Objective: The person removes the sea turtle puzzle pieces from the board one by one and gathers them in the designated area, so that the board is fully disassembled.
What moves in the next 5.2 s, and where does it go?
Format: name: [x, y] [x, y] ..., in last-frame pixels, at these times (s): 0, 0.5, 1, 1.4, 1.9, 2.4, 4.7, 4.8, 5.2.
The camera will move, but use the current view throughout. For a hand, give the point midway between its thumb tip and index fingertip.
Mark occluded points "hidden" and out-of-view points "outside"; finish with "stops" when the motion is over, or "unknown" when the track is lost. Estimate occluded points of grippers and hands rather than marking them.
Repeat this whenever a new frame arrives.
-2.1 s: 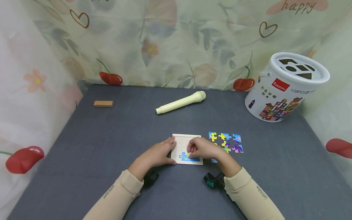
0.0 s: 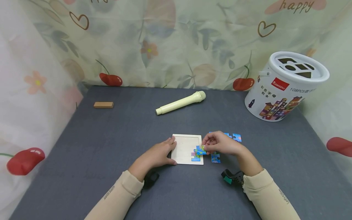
blue and green edge puzzle piece: [201, 150] [217, 153] [227, 156] [228, 158] stops
right hand: [202, 146] [217, 148] [228, 151] [229, 153] stops

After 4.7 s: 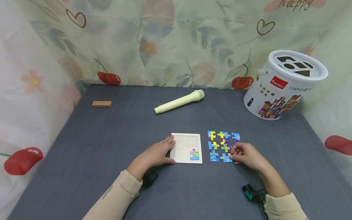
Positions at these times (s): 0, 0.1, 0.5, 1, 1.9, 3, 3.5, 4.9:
pink, green and blue corner puzzle piece: [194, 155] [194, 155] [194, 155] [194, 155] [194, 155] [195, 156] [194, 155] [216, 155]
right hand: [228, 154] [228, 153] [228, 154] [226, 152] [202, 147] [194, 151] [193, 150] [215, 148]

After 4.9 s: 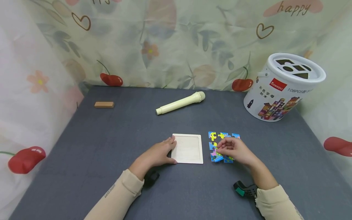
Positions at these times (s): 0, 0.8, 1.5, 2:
pink, green and blue corner puzzle piece: [217, 156] [239, 157] stops
right hand: [215, 148] [238, 150] [239, 151] [240, 151]

